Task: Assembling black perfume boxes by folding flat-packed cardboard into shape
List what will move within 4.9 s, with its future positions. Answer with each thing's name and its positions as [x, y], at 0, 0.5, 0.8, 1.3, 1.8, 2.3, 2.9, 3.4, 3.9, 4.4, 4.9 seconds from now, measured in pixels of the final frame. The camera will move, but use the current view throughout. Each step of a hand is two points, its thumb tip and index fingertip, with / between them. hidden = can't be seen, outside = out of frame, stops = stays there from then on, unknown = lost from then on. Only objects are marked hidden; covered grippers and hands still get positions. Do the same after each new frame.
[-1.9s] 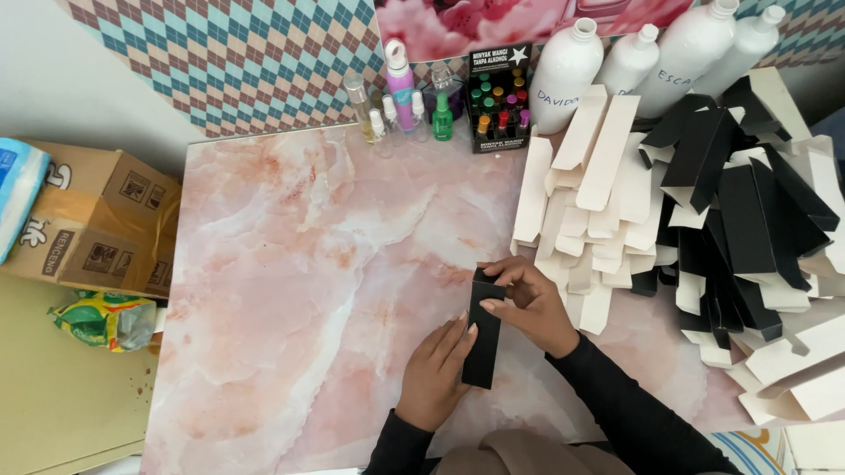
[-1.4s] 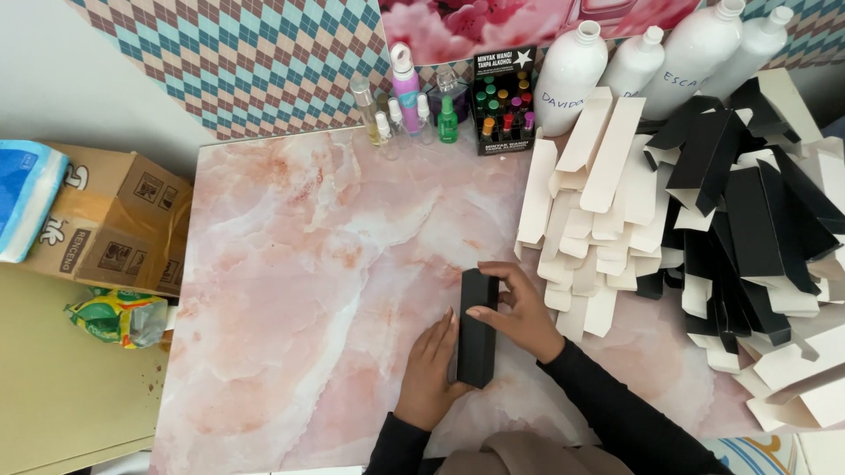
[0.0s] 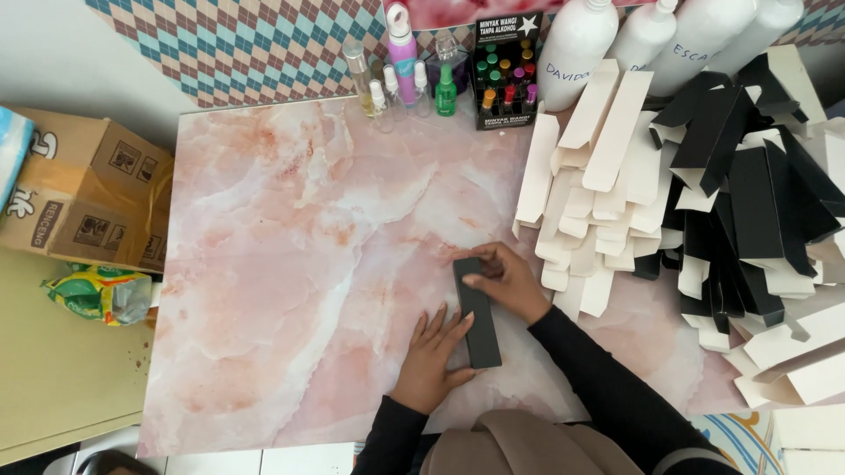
black perfume box: [477, 313] [483, 313] [484, 313] [478, 313] [473, 318] [479, 318] [479, 321] [479, 316] [463, 314] [320, 348] [123, 384]
left hand: [478, 368]/[473, 317] [479, 365]/[464, 318] [479, 364]/[481, 326] [480, 368]/[458, 315] [483, 371]/[474, 318] [487, 371]/[460, 312] [487, 367]/[477, 321] [485, 360]/[475, 317] [457, 361]/[451, 337] [357, 381]/[350, 357] [222, 398]/[206, 383]
right hand: [466, 279]/[473, 255] [472, 311]/[473, 250] [471, 287]/[485, 247] [472, 310]/[474, 251] [464, 262]/[473, 257] [467, 323]/[471, 265] [481, 244]/[488, 250] [486, 271]/[493, 253] [493, 270]/[492, 256] [378, 295]/[376, 279] [234, 329]/[222, 309]

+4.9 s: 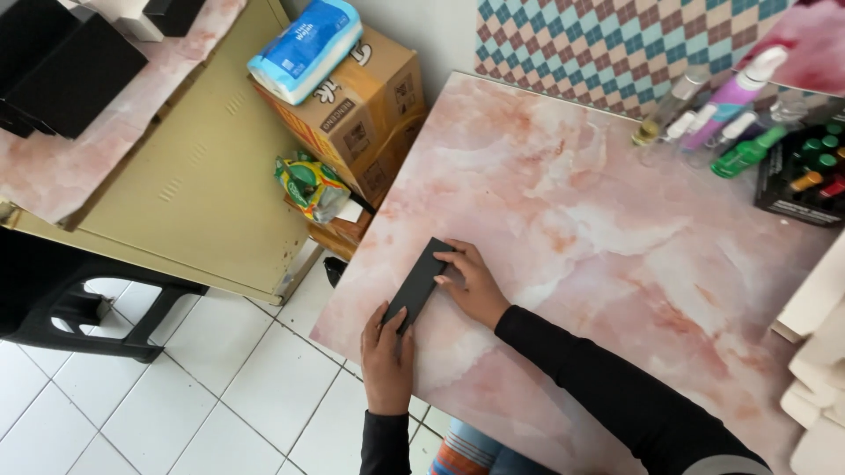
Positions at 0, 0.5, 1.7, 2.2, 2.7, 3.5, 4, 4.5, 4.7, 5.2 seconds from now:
black perfume box: [417, 285] [385, 260] hidden hidden hidden [437, 288] stops
black carton with white inner flaps: outside outside outside outside outside [678, 390] [647, 398] [663, 413] [660, 414] [652, 411]
left hand: [408, 333]/[402, 312] [379, 307]/[372, 290] outside outside outside [810, 431]/[795, 414] [753, 394]/[726, 321] [755, 385]/[750, 370] [754, 385]/[750, 382] [772, 393]/[761, 389]
right hand: [439, 278]/[435, 255] [410, 257]/[398, 233] outside outside outside outside [763, 370]/[768, 361] [783, 389]/[778, 363] [783, 388]/[769, 376] [784, 397]/[778, 399]

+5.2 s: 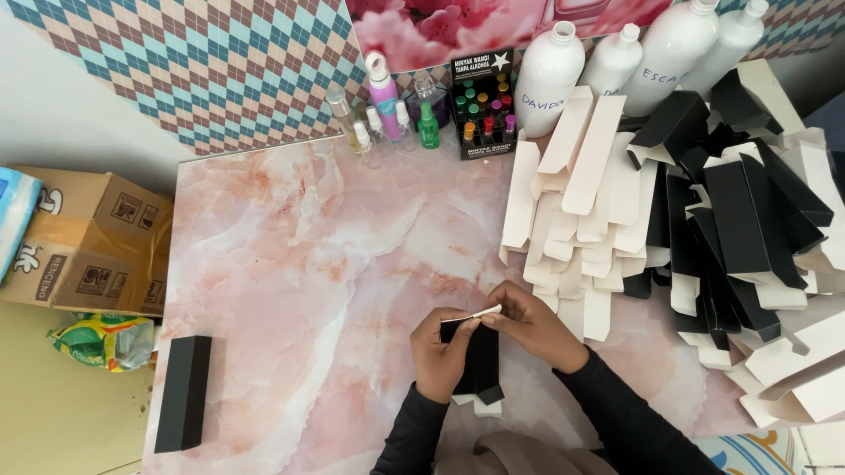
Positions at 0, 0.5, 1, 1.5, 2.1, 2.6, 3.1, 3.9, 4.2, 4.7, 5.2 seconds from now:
black carton with white inner flaps: [475, 356] [479, 351] [462, 309] [494, 354] [491, 373] [489, 374] [482, 340] [488, 336] [492, 333] [478, 318] [473, 321]
left hand: [473, 318]/[470, 318] [474, 316]/[466, 315] [409, 306]/[441, 273] [491, 345]/[489, 312] [480, 339]/[474, 324] [473, 323]/[472, 318] [495, 339]/[473, 294] [500, 337]/[479, 295] [504, 339]/[482, 299] [492, 346]/[447, 297] [493, 348]/[466, 306]
right hand: [483, 315]/[488, 316] [484, 321]/[495, 315] [501, 339]/[500, 349] [498, 308]/[498, 288] [492, 325]/[489, 298] [487, 315]/[497, 323] [507, 284]/[509, 274] [508, 277]/[512, 297] [478, 310]/[475, 306] [485, 282]/[484, 287] [477, 319]/[482, 303]

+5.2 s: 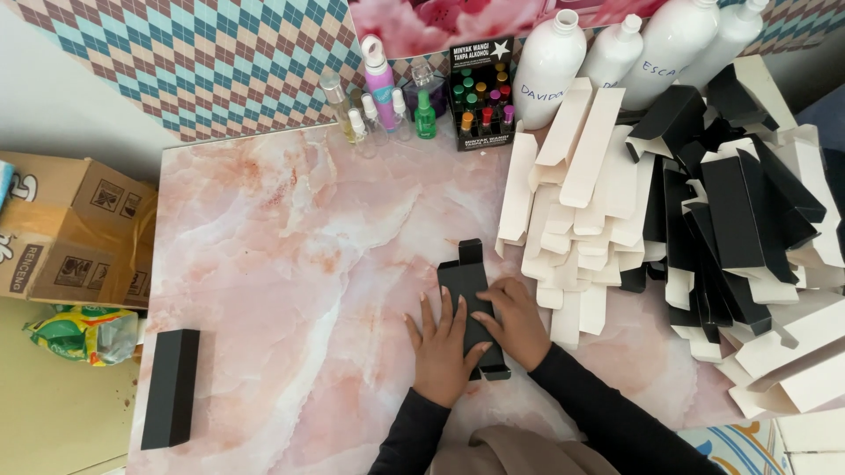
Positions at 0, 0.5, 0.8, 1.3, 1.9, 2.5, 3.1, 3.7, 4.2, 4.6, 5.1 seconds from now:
black carton with white inner flaps: [471, 314] [467, 319] [466, 319] [466, 317] [466, 319] [468, 318] [468, 319] [469, 325] [472, 335] [460, 323] [463, 323]
left hand: [490, 341]/[463, 298] [494, 359]/[461, 301] [494, 359]/[467, 304] [495, 360]/[466, 301] [494, 359]/[454, 299] [492, 360]/[447, 298] [477, 343]/[443, 299] [476, 350]/[454, 309] [490, 369]/[460, 323] [460, 336]/[451, 306] [481, 354]/[458, 300]
right hand: [475, 312]/[479, 296] [482, 309]/[497, 317] [481, 269]/[489, 280] [490, 320]/[505, 329] [498, 339]/[473, 324] [474, 337]/[461, 318] [489, 340]/[485, 308] [482, 335]/[483, 290] [461, 313]/[470, 259] [463, 309]/[473, 258] [478, 317]/[475, 311]

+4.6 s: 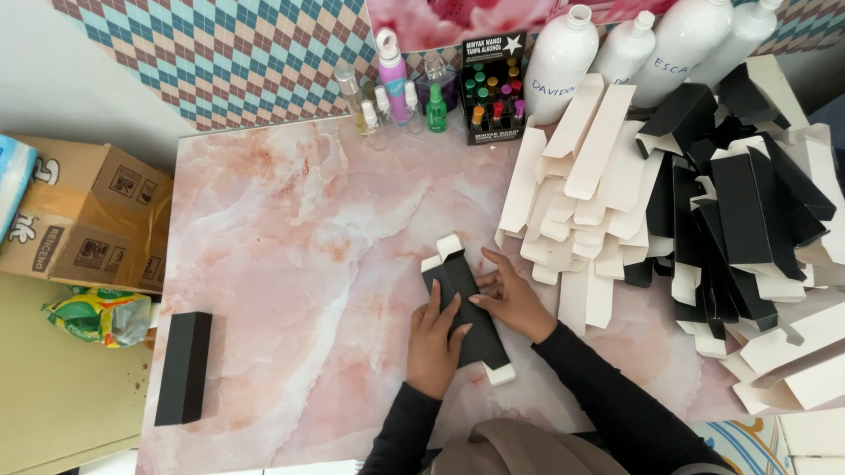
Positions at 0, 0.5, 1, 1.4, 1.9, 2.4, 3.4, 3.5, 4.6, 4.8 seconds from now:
black carton with white inner flaps: [466, 313] [470, 313] [471, 313] [469, 312] [470, 311] [473, 311] [471, 314] [471, 313] [480, 332] [480, 338]
left hand: [466, 325]/[458, 296] [486, 344]/[465, 290] [486, 352]/[471, 277] [485, 350]/[470, 276] [492, 350]/[455, 271] [488, 351]/[451, 271] [484, 323]/[462, 275] [484, 322]/[464, 276] [488, 335]/[458, 289] [484, 351]/[445, 305]
right hand: [470, 298]/[481, 250] [484, 307]/[481, 301] [484, 264]/[491, 269] [499, 325]/[503, 327] [498, 344]/[487, 325] [475, 283]/[458, 275] [510, 336]/[489, 325] [502, 306]/[486, 292] [510, 352]/[505, 330] [490, 337]/[492, 295]

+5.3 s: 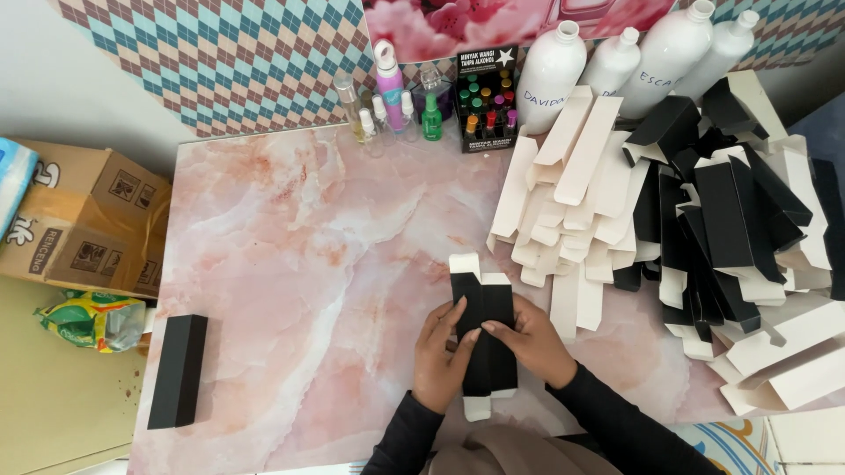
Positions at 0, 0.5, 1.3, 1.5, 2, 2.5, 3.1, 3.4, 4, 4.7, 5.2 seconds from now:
black carton with white inner flaps: [485, 335] [465, 324] [463, 321] [462, 322] [466, 323] [464, 322] [467, 324] [460, 318] [475, 332] [484, 342] [482, 343]
left hand: [473, 332]/[462, 300] [460, 320]/[443, 291] [476, 369]/[440, 287] [477, 367]/[440, 287] [472, 369]/[460, 295] [471, 367]/[459, 294] [478, 371]/[456, 294] [483, 347]/[439, 290] [483, 330]/[474, 304] [483, 331]/[457, 294] [467, 321]/[469, 316]
right hand: [483, 320]/[477, 299] [476, 310]/[462, 302] [489, 385]/[476, 363] [495, 385]/[480, 371] [483, 274]/[489, 276] [493, 337]/[500, 340] [505, 351]/[504, 332] [474, 340]/[478, 294] [487, 306]/[489, 278] [493, 303]/[490, 293] [491, 306]/[484, 310]

